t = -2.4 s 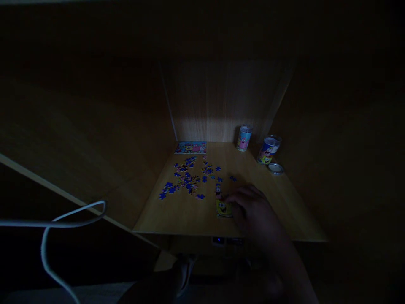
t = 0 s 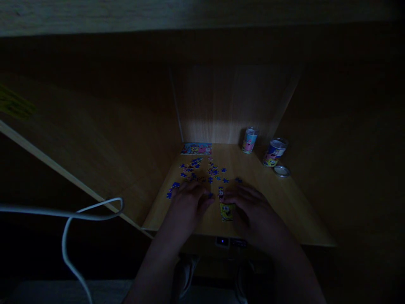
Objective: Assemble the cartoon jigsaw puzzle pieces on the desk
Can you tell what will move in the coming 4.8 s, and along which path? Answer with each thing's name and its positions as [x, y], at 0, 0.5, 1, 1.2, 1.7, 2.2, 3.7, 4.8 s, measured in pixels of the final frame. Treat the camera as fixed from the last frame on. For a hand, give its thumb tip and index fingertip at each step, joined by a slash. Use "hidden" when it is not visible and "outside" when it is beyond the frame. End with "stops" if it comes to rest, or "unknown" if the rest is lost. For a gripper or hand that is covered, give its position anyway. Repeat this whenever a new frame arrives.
left hand: [210, 200]/[209, 199] [210, 200]/[209, 197] [214, 201]/[214, 197] [215, 201]/[214, 198] [218, 201]/[218, 200] [220, 202]/[220, 203] [198, 194]/[200, 190] [208, 205]/[205, 201]

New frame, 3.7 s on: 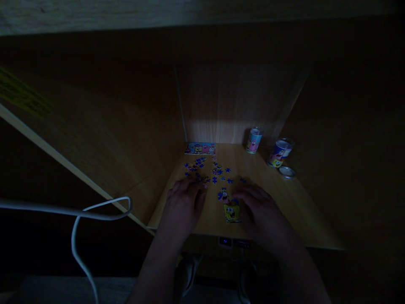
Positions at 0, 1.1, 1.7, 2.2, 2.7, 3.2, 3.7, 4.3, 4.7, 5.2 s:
left hand: [203, 193]/[205, 190] [212, 205]/[210, 200] [171, 198]/[179, 185] [193, 192]/[196, 193] [174, 204]/[189, 197] [181, 220]/[196, 200] [189, 224]/[202, 209] [168, 214]/[184, 202] [170, 203]/[183, 194] [181, 201]/[186, 200]
right hand: [245, 208]/[232, 200] [244, 207]/[231, 201] [244, 207]/[231, 201] [244, 207]/[231, 202] [244, 207]/[231, 201] [243, 207]/[232, 202] [244, 207]/[231, 202] [260, 201]/[249, 194] [268, 201]/[260, 190] [270, 202]/[266, 183]

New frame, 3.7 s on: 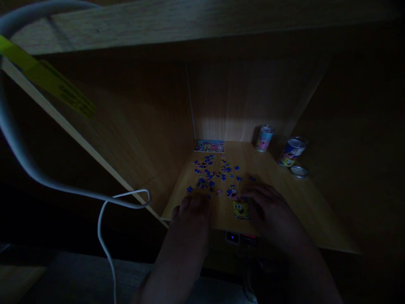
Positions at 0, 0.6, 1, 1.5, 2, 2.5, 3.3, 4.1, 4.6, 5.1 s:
blue jigsaw piece: hidden [208, 199] [208, 199] [208, 199] [208, 199] [208, 199] [208, 199] [208, 199] [210, 200] [232, 200]
blue jigsaw piece: hidden hidden [193, 191] [197, 192] [202, 190] [213, 187] [216, 188] hidden hidden [195, 193]
left hand: [199, 217]/[212, 204] [180, 206]/[194, 196] [181, 196]/[193, 189] [191, 195]/[196, 195] [199, 191]/[198, 196] [213, 189]/[209, 186] [211, 187]/[210, 186] [202, 200]/[205, 202] [207, 203]/[208, 204] [227, 201]/[227, 206]
right hand: [253, 204]/[240, 198] [269, 198]/[258, 192] [277, 199]/[270, 188] [280, 200]/[276, 181] [296, 189]/[293, 183] [286, 190]/[283, 187] [280, 191]/[277, 185] [277, 190]/[275, 185] [274, 189]/[273, 186] [264, 192]/[260, 189]

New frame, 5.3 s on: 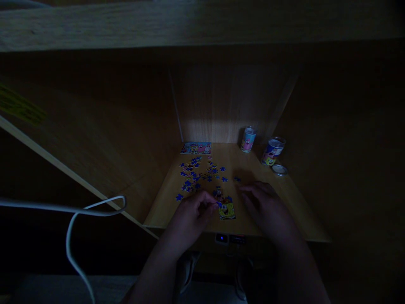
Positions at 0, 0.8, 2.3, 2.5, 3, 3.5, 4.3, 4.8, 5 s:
blue jigsaw piece: [220, 204] [198, 196] hidden hidden hidden hidden [192, 203] stops
left hand: [215, 205]/[216, 209] [194, 197]/[199, 195] [198, 197]/[197, 185] [197, 197]/[195, 184] [197, 195]/[192, 184] [196, 191]/[190, 178] [174, 191]/[180, 181] [174, 186]/[176, 189] [179, 184]/[181, 186]

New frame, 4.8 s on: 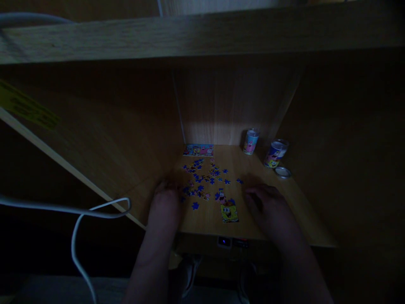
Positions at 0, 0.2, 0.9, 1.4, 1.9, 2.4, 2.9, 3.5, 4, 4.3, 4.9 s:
blue jigsaw piece: hidden [186, 190] [227, 197] [231, 197] [231, 198] [230, 201] [231, 201] hidden hidden hidden hidden
left hand: [177, 188]/[179, 191] [182, 186]/[184, 188] [222, 199]/[223, 199] [225, 214]/[229, 209] [228, 217]/[233, 212] [228, 218]/[232, 213] [228, 217]/[232, 213] [235, 224]/[237, 206] [233, 220]/[229, 194] [231, 215]/[223, 188] [226, 208]/[222, 192]
right hand: [248, 196]/[245, 196] [249, 196]/[245, 196] [231, 201]/[228, 200] [236, 198]/[232, 198] [236, 199]/[230, 197] [234, 200]/[229, 200] [235, 198]/[231, 200] [249, 194]/[245, 185] [246, 194]/[243, 187] stops

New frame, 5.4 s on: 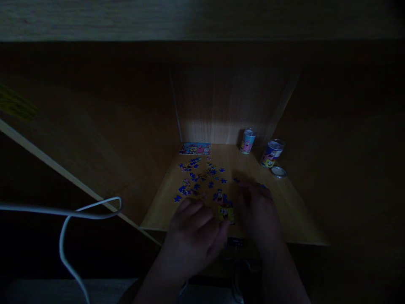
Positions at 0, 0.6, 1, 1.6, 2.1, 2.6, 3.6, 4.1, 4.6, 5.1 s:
blue jigsaw piece: hidden hidden hidden hidden hidden hidden [238, 185] [239, 189] [235, 190] [229, 191]
left hand: [224, 219]/[217, 237] [204, 206]/[203, 214] [180, 191]/[179, 191] [180, 190]/[178, 190] [179, 191]/[179, 189] [178, 189]/[181, 189] [214, 205]/[223, 202] [225, 217]/[231, 214] [224, 216]/[228, 216] [224, 217]/[227, 218]
right hand: [242, 193]/[238, 187] [241, 192]/[238, 188] [241, 193]/[238, 188] [240, 192]/[237, 188] [240, 193]/[237, 188] [240, 193]/[236, 188] [240, 191]/[238, 197] [243, 191]/[243, 194] [241, 194]/[235, 193] [235, 195]/[229, 195]

